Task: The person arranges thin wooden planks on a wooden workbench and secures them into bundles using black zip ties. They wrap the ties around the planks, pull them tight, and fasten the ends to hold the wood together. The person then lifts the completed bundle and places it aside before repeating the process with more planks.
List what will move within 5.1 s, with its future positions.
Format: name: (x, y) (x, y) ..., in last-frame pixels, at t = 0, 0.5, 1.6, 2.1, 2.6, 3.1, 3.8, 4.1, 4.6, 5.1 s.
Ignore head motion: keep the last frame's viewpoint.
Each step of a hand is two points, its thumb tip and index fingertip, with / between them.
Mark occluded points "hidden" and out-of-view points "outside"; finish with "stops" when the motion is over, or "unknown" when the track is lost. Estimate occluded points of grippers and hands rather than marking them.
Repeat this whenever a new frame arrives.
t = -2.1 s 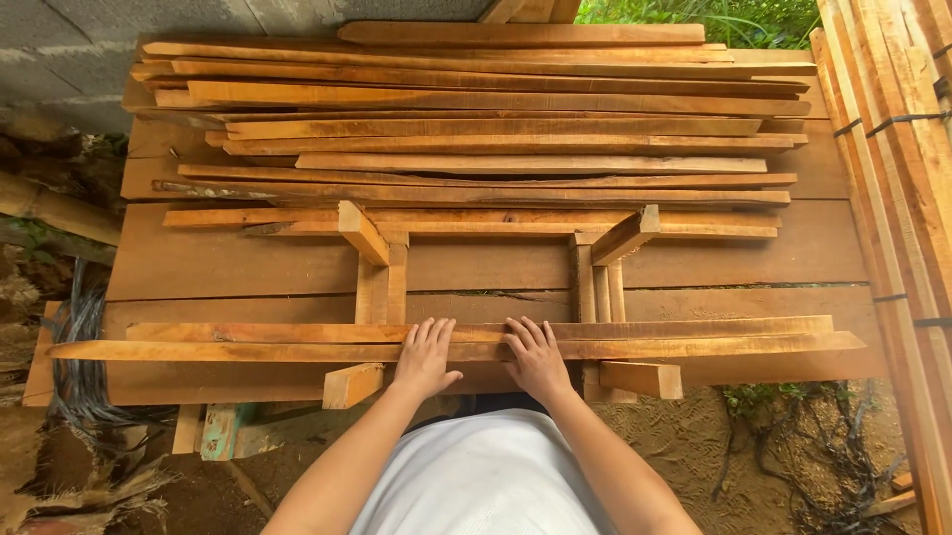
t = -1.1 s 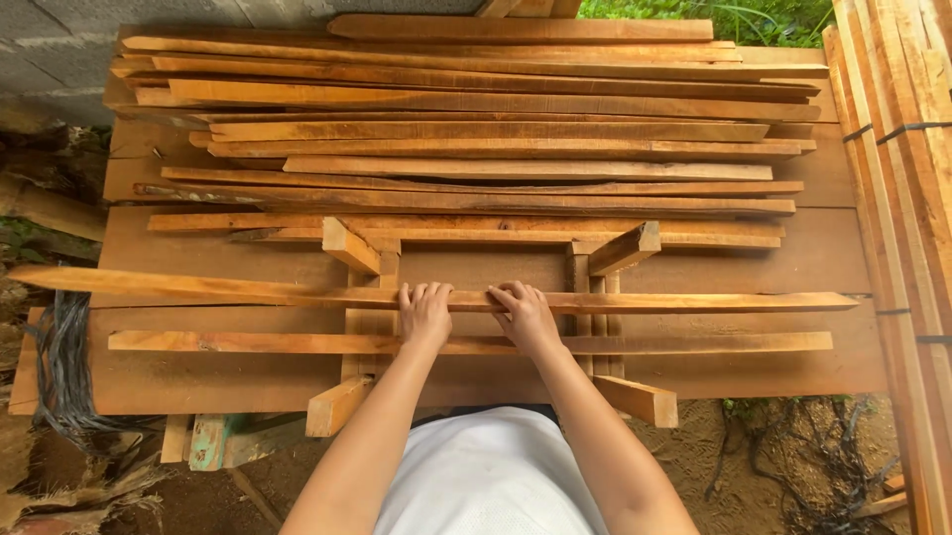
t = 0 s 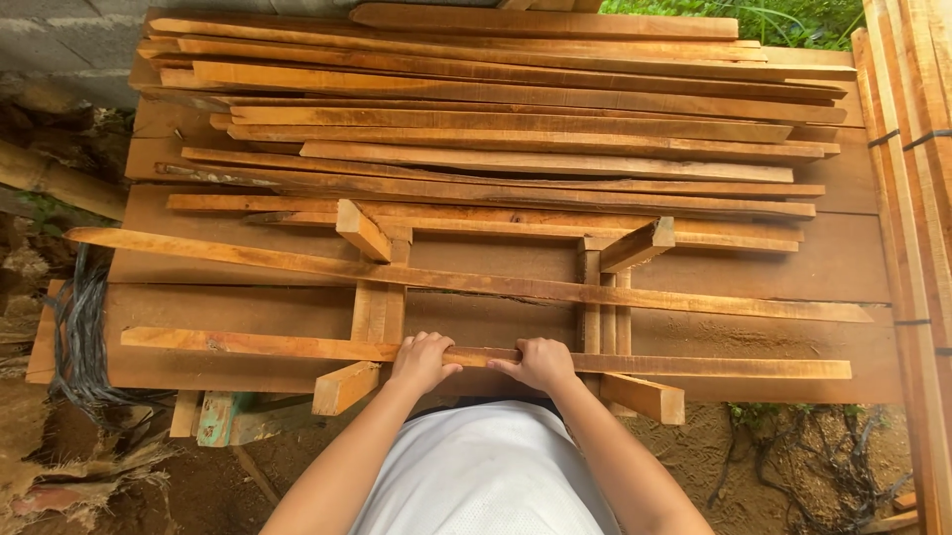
shorter wooden plank with one tapered tip: (524, 229) (524, 229) (524, 229) (524, 229) (524, 229) (524, 229) (524, 229) (524, 229) (518, 232) (513, 194)
left hand: (453, 369)/(450, 347) (451, 359)/(443, 345) (464, 352)/(449, 342) (465, 360)/(454, 352) (467, 367)/(452, 351) (472, 365)/(465, 348) (502, 290)/(494, 289) (471, 243)/(466, 219) (452, 239)/(449, 222) (470, 203)/(453, 172)
right hand: (491, 366)/(523, 364) (497, 369)/(509, 343) (498, 363)/(519, 355) (497, 362)/(517, 356) (504, 370)/(523, 353) (501, 370)/(510, 347) (512, 245)/(515, 242) (529, 241)/(539, 218) (535, 239)/(541, 222) (537, 214)/(547, 190)

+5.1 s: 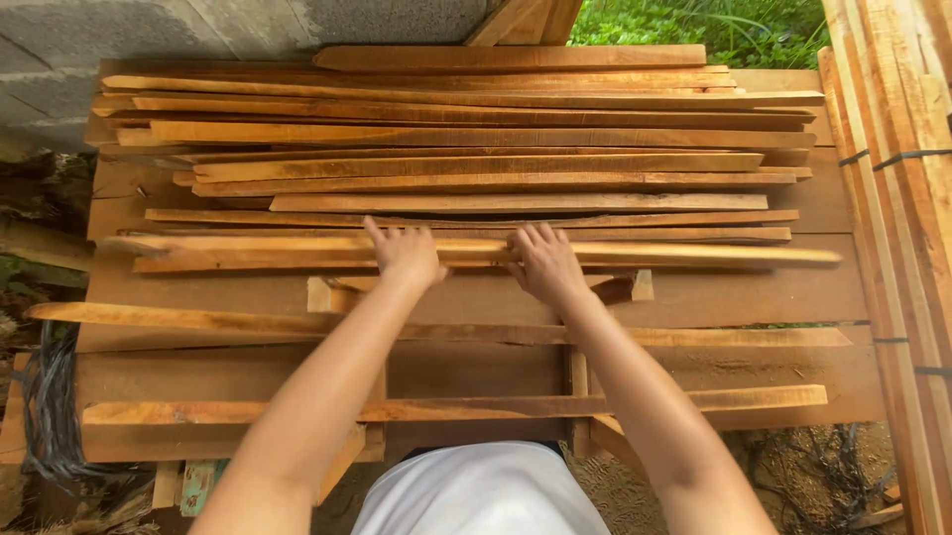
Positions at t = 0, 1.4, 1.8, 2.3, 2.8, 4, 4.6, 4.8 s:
shorter wooden plank with one tapered tip: (483, 248) (466, 337) (468, 359) (469, 385) (466, 384) (469, 390) stops
left hand: (439, 264)/(419, 231) (449, 349)/(445, 327) (451, 369)/(447, 348) (452, 403)/(443, 372) (428, 416)/(443, 371) (442, 427)/(433, 378) (442, 425)/(442, 378) (444, 415)/(442, 392)
right hand: (509, 267)/(517, 244) (478, 354)/(482, 328) (483, 373)/(485, 350) (480, 392)/(485, 372) (477, 392)/(489, 373) (467, 408)/(475, 369) (495, 424)/(483, 397) (494, 416)/(491, 387)

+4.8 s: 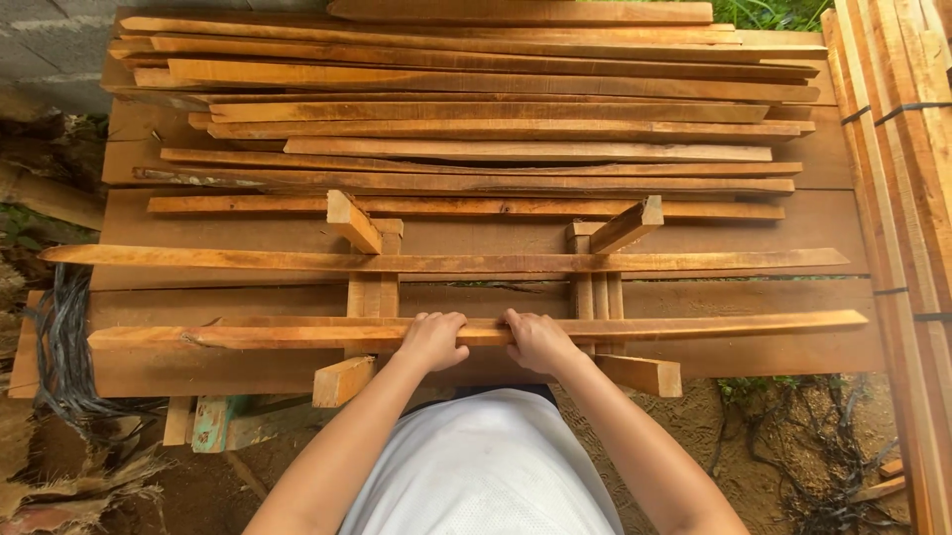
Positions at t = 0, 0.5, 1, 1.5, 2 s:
square-ended wooden plank with dark patches: (476, 333) (463, 334) (466, 325) (467, 324) (469, 312)
shorter wooden plank with one tapered tip: (486, 325) (486, 348) stops
left hand: (464, 350)/(461, 330) (461, 349)/(459, 337) (463, 361)/(457, 314) (449, 355)/(456, 351) (452, 354)/(453, 356)
right hand: (513, 350)/(510, 323) (501, 349)/(501, 324) (488, 328)/(496, 318) (476, 332)/(492, 324) (473, 318)/(486, 305)

